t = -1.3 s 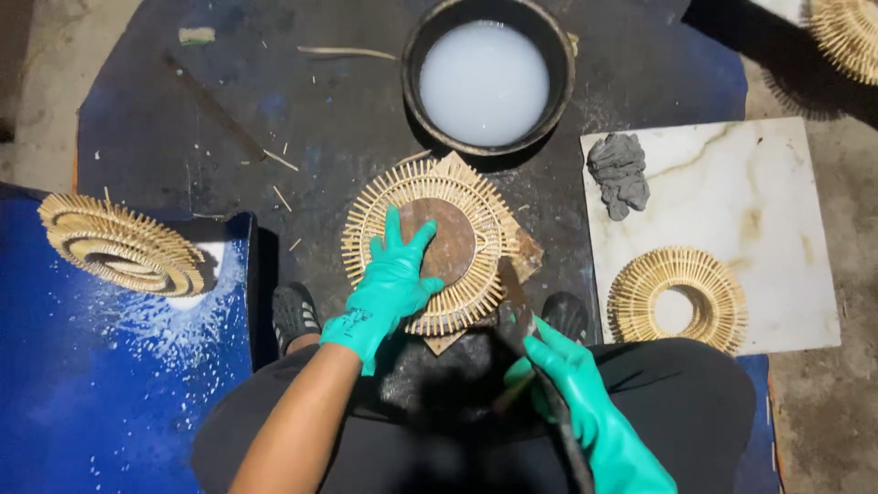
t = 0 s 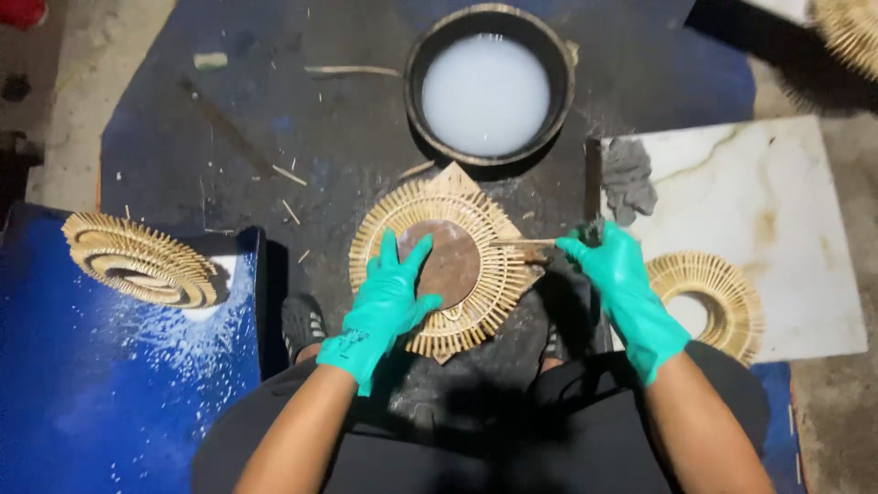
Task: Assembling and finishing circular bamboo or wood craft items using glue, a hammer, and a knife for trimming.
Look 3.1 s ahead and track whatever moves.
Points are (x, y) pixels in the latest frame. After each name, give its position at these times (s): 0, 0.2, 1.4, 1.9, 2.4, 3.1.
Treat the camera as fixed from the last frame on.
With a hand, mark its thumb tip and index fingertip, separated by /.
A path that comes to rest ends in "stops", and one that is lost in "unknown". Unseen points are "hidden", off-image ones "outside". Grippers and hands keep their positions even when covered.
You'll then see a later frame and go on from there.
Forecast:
long dark knife: (595, 233) (575, 239) (643, 305) (625, 299) (626, 298) (635, 285)
flat bamboo stick: (546, 243) (532, 251) (519, 294) (517, 300) (517, 296) (521, 281)
left hand: (440, 308)/(427, 240) (447, 310)/(431, 242) (451, 303)/(435, 236) (443, 306)/(438, 239) (440, 303)/(441, 247) (430, 311)/(446, 258)
right hand: (562, 245)/(573, 242) (549, 247)/(561, 245) (544, 286)/(537, 273) (540, 293)/(535, 282) (538, 286)/(535, 271) (540, 265)/(534, 254)

